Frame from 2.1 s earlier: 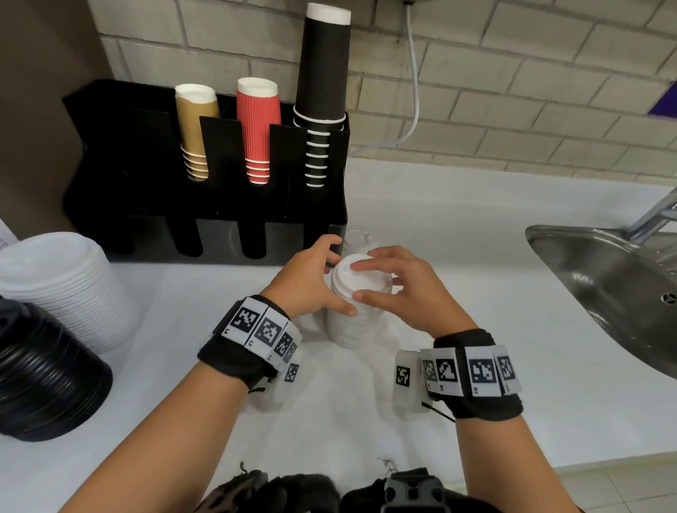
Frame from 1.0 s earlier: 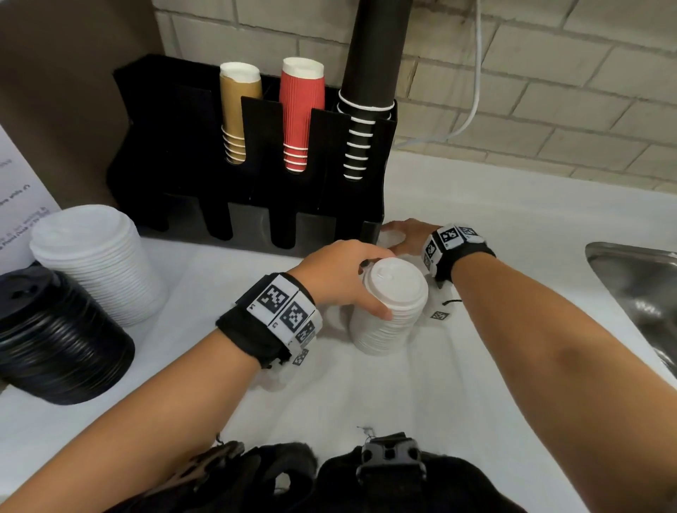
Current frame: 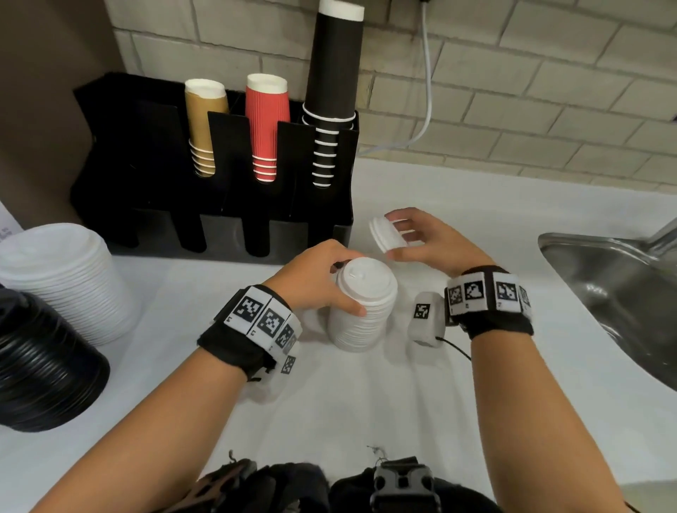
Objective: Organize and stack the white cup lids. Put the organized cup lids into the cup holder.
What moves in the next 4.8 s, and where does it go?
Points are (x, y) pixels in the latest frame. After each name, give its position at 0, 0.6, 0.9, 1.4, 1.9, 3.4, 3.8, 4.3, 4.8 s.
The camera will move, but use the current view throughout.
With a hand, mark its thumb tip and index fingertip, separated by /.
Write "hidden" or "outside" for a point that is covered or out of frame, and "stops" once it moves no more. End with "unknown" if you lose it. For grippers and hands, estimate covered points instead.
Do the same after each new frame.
stack of small white cup lids: (363, 303) (359, 310) (358, 310) (358, 284) (351, 282) hidden hidden (241, 283) (241, 283)
single white cup lid: (386, 234) (365, 275) (365, 277) hidden hidden hidden hidden hidden hidden
small bunch of white lids: hidden hidden hidden hidden hidden (197, 223) (191, 221) (170, 167) (180, 205)
left hand: (365, 314)/(372, 264) (364, 313)/(346, 236) (362, 312)/(356, 250) (367, 310)/(342, 237) (313, 272)/(295, 239) (222, 257)/(195, 179) (220, 257)/(182, 179) (214, 263)/(210, 249) (220, 275)/(218, 269)
right hand: (383, 255)/(384, 221) (360, 294)/(357, 263) (358, 297)/(354, 264) (357, 272)/(350, 231) (355, 277)/(342, 224) (193, 238)/(196, 185) (187, 245)/(185, 191) (166, 189)/(179, 141) (196, 245)/(190, 209)

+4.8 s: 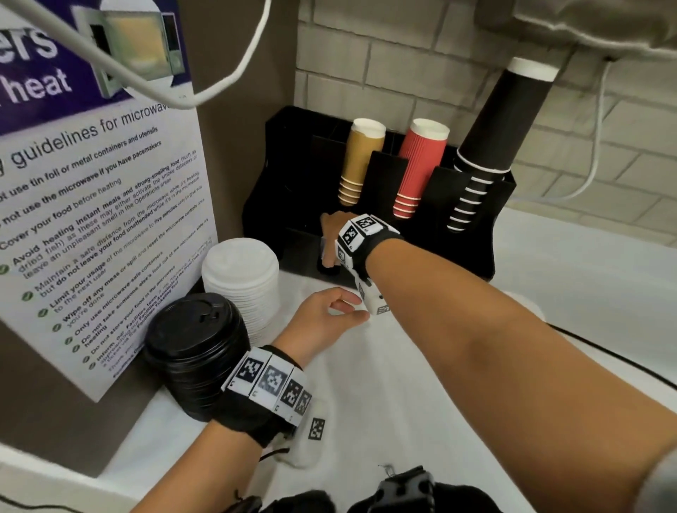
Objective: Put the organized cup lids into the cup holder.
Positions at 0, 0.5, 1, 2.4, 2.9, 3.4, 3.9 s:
small bunch of white lids: (339, 234) (333, 261) stops
small bunch of white lids: hidden hidden hidden (429, 289) (414, 279) (374, 205) (322, 225)
left hand: (367, 309)/(363, 300) (364, 305)/(360, 296) (373, 302)/(375, 293) (435, 326)/(410, 239) (426, 319)/(397, 234) (385, 294)/(367, 260) (365, 306)/(360, 299)
right hand: (333, 270)/(330, 233) (327, 247)/(338, 244) (488, 311)/(487, 276) (427, 303)/(419, 245) (407, 305)/(408, 246) (362, 222)/(373, 182) (324, 250)/(327, 210)

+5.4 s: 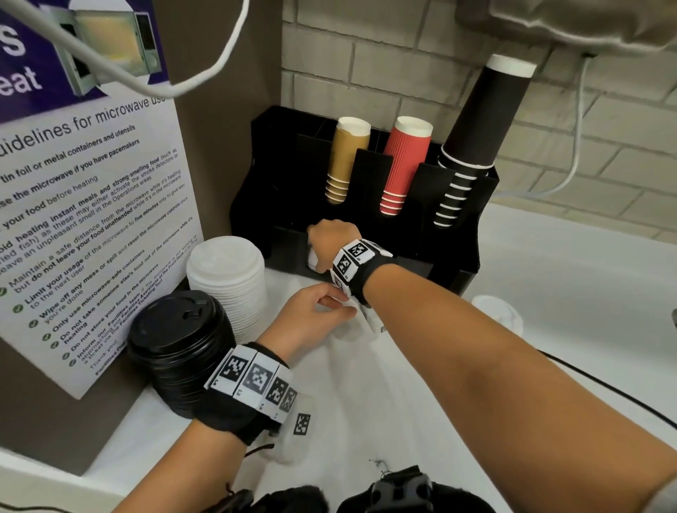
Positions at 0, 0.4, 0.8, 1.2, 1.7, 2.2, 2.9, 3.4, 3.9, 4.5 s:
small bunch of white lids: (313, 257) (325, 245) (325, 245) (325, 245) (325, 245) (325, 245) hidden hidden hidden hidden
small bunch of white lids: hidden hidden hidden (491, 312) (418, 293) (406, 284) (319, 223) (316, 238) (316, 243) (329, 240)
left hand: (355, 306)/(351, 299) (354, 296)/(352, 288) (366, 304)/(366, 298) (377, 314)/(378, 308) (423, 325)/(400, 247) (414, 321)/(390, 241) (366, 308)/(361, 294) (354, 302)/(350, 290) (353, 301)/(349, 291) (369, 314)/(368, 301)
right hand: (318, 257)/(316, 239) (351, 219)/(354, 215) (463, 320)/(476, 282) (468, 336)/(478, 292) (398, 307)/(397, 259) (393, 305)/(392, 256) (318, 239)/(323, 207) (321, 255)/(321, 224) (318, 266)/(324, 235) (463, 347)/(467, 291)

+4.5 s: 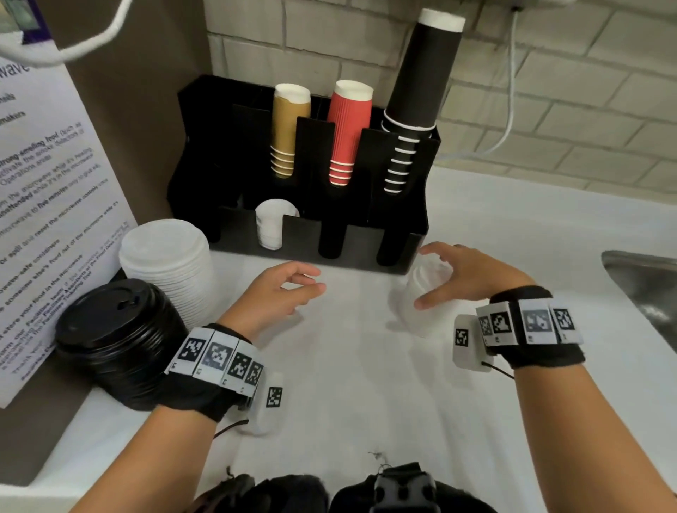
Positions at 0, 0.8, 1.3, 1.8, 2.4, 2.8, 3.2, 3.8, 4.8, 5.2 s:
small bunch of white lids: (429, 272) (353, 245) (340, 252) (332, 236) (273, 170) (261, 200) (259, 210) (273, 205) stops
small bunch of white lids: hidden hidden hidden hidden hidden hidden hidden hidden (390, 260) (346, 252)
left hand: (322, 284)/(321, 272) (364, 288)/(340, 211) (346, 278)/(322, 201) (344, 272)/(311, 193) (319, 269)/(313, 245) (317, 275)/(312, 258) (314, 278)/(308, 264) (317, 275)/(315, 264) (363, 298)/(349, 239) (357, 279)/(330, 210)
right hand: (415, 304)/(417, 252) (340, 269)/(339, 219) (338, 268)/(328, 215) (329, 258)/(324, 207) (271, 188)/(271, 143) (272, 221)/(268, 184) (273, 237)/(259, 190) (329, 216)/(331, 187) (379, 284)/(377, 233) (346, 260)/(335, 210)

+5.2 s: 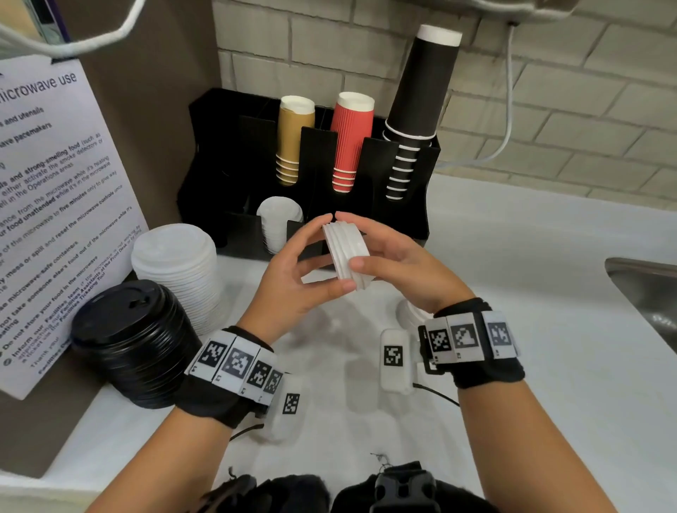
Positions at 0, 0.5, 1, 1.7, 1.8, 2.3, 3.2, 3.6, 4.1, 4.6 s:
small bunch of white lids: (347, 254) (344, 244) (325, 232) (267, 199) (267, 202) (263, 207) (280, 203) stops
small bunch of white lids: hidden hidden hidden hidden hidden hidden hidden (424, 304) (366, 251) (342, 248)
left hand: (358, 281)/(333, 215) (354, 276)/(331, 207) (337, 266)/(309, 199) (315, 281)/(309, 270) (315, 280)/(309, 269) (316, 279)/(311, 268) (334, 283)/(332, 272) (339, 289)/(337, 277) (371, 292)/(349, 223) (355, 282)/(327, 218)
right hand: (347, 263)/(338, 216) (346, 256)/(339, 211) (320, 251)/(321, 207) (276, 223)/(270, 180) (277, 226)/(270, 184) (276, 231)/(269, 199) (405, 306)/(399, 273) (418, 335)/(409, 290) (357, 274)/(357, 230) (337, 264)/(335, 219)

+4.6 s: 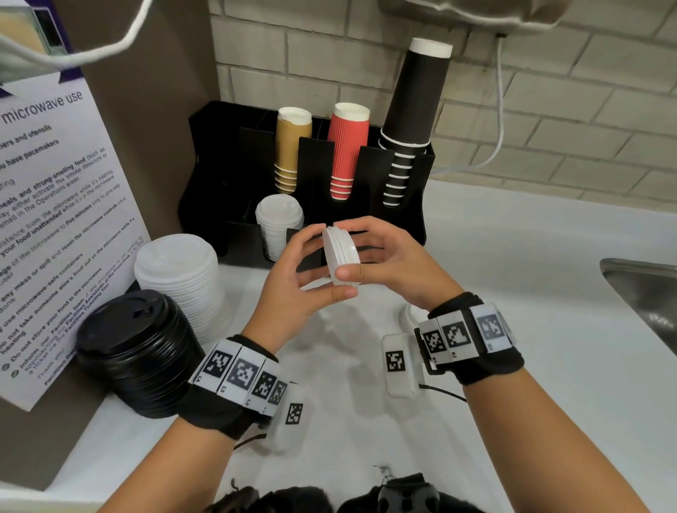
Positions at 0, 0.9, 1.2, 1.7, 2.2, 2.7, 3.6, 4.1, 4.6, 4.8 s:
stack of small white cup lids: (413, 317) hidden hidden hidden hidden (415, 322) (350, 263) (332, 248) (313, 239) (301, 188)
small bunch of white lids: (342, 255) (268, 201) (268, 210) (267, 212) (279, 204) stops
left hand: (355, 288)/(326, 226) (303, 274)/(300, 258) (301, 273)/(299, 257) (301, 272)/(299, 256) (307, 269)/(308, 252) (329, 278)/(331, 263) (362, 299)/(339, 229) (355, 283)/(323, 215) (334, 275)/(297, 204) (314, 266)/(292, 233)
right hand: (337, 270)/(334, 227) (274, 223)/(267, 183) (279, 235)/(270, 192) (274, 230)/(274, 197) (368, 239)/(367, 246) (410, 349)/(406, 306) (350, 270)/(337, 230) (336, 259)/(329, 219) (308, 259)/(307, 215) (291, 208)/(301, 166)

